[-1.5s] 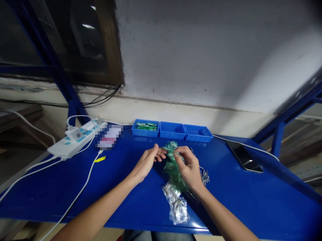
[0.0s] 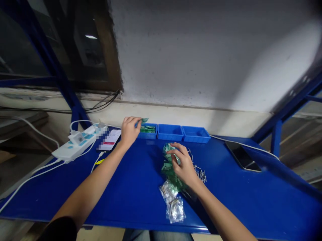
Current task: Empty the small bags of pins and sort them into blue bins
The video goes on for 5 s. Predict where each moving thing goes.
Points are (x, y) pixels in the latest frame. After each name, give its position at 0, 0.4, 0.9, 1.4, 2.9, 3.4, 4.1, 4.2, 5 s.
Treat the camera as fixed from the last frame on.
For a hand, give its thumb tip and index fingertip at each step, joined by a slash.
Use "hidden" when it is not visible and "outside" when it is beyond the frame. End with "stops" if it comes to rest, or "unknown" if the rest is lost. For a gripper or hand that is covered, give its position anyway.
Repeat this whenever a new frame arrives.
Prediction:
small green bag of pins: (144, 121) (149, 127) (150, 129) hidden hidden hidden hidden hidden hidden
left hand: (140, 124)/(143, 122) (144, 126)/(150, 125) (149, 131)/(152, 130) (159, 134)/(161, 130) (169, 147)/(170, 145) (167, 152)/(174, 147) (166, 150)/(169, 149) (167, 152)/(171, 150) (165, 148)/(165, 149)
right hand: (174, 157)/(166, 155) (177, 150)/(174, 149) (180, 149)/(177, 148) (179, 150)/(177, 150) (178, 150)/(176, 150) (178, 147)/(178, 142) (177, 152)/(174, 152) (178, 147)/(176, 153) (178, 156)/(172, 148)

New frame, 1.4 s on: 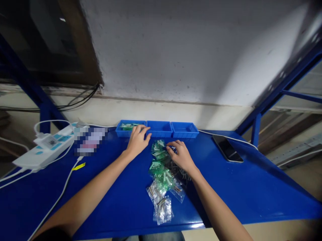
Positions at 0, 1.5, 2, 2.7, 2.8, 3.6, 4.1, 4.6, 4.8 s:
left hand: (147, 131)/(148, 127) (158, 144)/(159, 142) (155, 150)/(162, 145) (154, 149)/(156, 147) (154, 151)/(158, 149) (152, 146)/(153, 147) (155, 155)/(160, 155) (151, 147)/(152, 145) (154, 150)/(153, 144)
right hand: (167, 147)/(166, 147) (166, 148)/(165, 147) (166, 144)/(166, 140) (164, 150)/(161, 150) (166, 145)/(164, 151) (166, 154)/(159, 146) (165, 147)/(161, 147) (165, 154)/(156, 149) (166, 157)/(156, 149)

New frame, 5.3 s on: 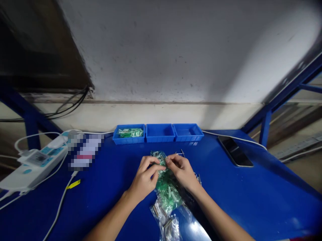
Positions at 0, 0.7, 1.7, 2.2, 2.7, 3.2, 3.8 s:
small green bag of pins: (162, 163) (158, 161) (162, 158) (157, 157) (123, 131) hidden hidden
left hand: (156, 169)/(165, 169) (155, 164)/(158, 157) (155, 162)/(160, 159) (154, 156)/(156, 158) (121, 134)/(125, 132) (146, 143)/(143, 138) (155, 164)/(149, 163)
right hand: (167, 158)/(167, 163) (165, 164)/(162, 163) (166, 162)/(163, 163) (164, 167)/(156, 156) (174, 165)/(166, 154) (179, 160)/(170, 155) (165, 163)/(163, 162)

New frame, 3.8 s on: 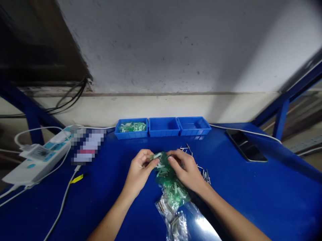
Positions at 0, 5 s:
small green bag of pins: (158, 158) (149, 150)
left hand: (158, 159)/(152, 158) (147, 155)/(146, 155)
right hand: (169, 158)/(166, 157) (170, 145)/(166, 145)

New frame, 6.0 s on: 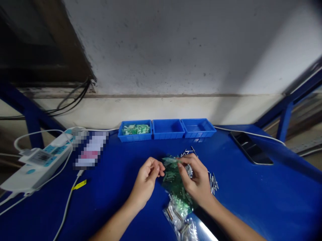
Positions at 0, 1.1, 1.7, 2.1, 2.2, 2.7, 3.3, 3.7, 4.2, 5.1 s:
small green bag of pins: (171, 164) (163, 163) (132, 129) hidden hidden hidden hidden hidden hidden hidden
small green bag of pins: hidden hidden (173, 163) (173, 163) (173, 163) (166, 159) (170, 167) (169, 162) (180, 159) (177, 158)
left hand: (162, 164)/(160, 167) (158, 160)/(163, 163) (129, 132)/(129, 130) (146, 138)/(145, 134) (165, 155)/(162, 147) (164, 158)/(165, 157) (163, 154)/(168, 160) (169, 161)/(164, 150) (165, 159)/(165, 163) (165, 159)/(169, 162)
right hand: (181, 165)/(177, 164) (174, 174)/(165, 172) (183, 156)/(188, 162) (188, 152)/(194, 160) (189, 152)/(194, 159) (180, 158)/(178, 157) (179, 168)/(174, 168) (176, 166)/(175, 160) (183, 162)/(183, 165) (180, 162)/(179, 162)

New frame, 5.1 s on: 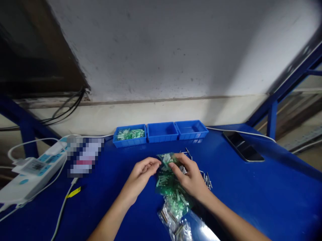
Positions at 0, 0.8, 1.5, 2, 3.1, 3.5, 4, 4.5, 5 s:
small green bag of pins: (167, 160) (165, 162) (168, 165) (168, 163) (160, 165) (167, 165) (168, 165) (163, 165) (164, 162)
left hand: (157, 163)/(161, 165) (156, 168)/(162, 167) (157, 169)/(163, 168) (153, 158)/(162, 167) (155, 160)/(160, 166) (156, 169)/(163, 168) (150, 157)/(159, 164) (159, 165)/(160, 163) (158, 164)/(164, 167)
right hand: (171, 165)/(170, 165) (173, 159)/(173, 162) (174, 157)/(174, 169) (176, 162)/(173, 162) (171, 171)/(165, 170) (174, 158)/(168, 166) (171, 164)/(172, 163) (171, 174)/(166, 173) (170, 165)/(165, 164)

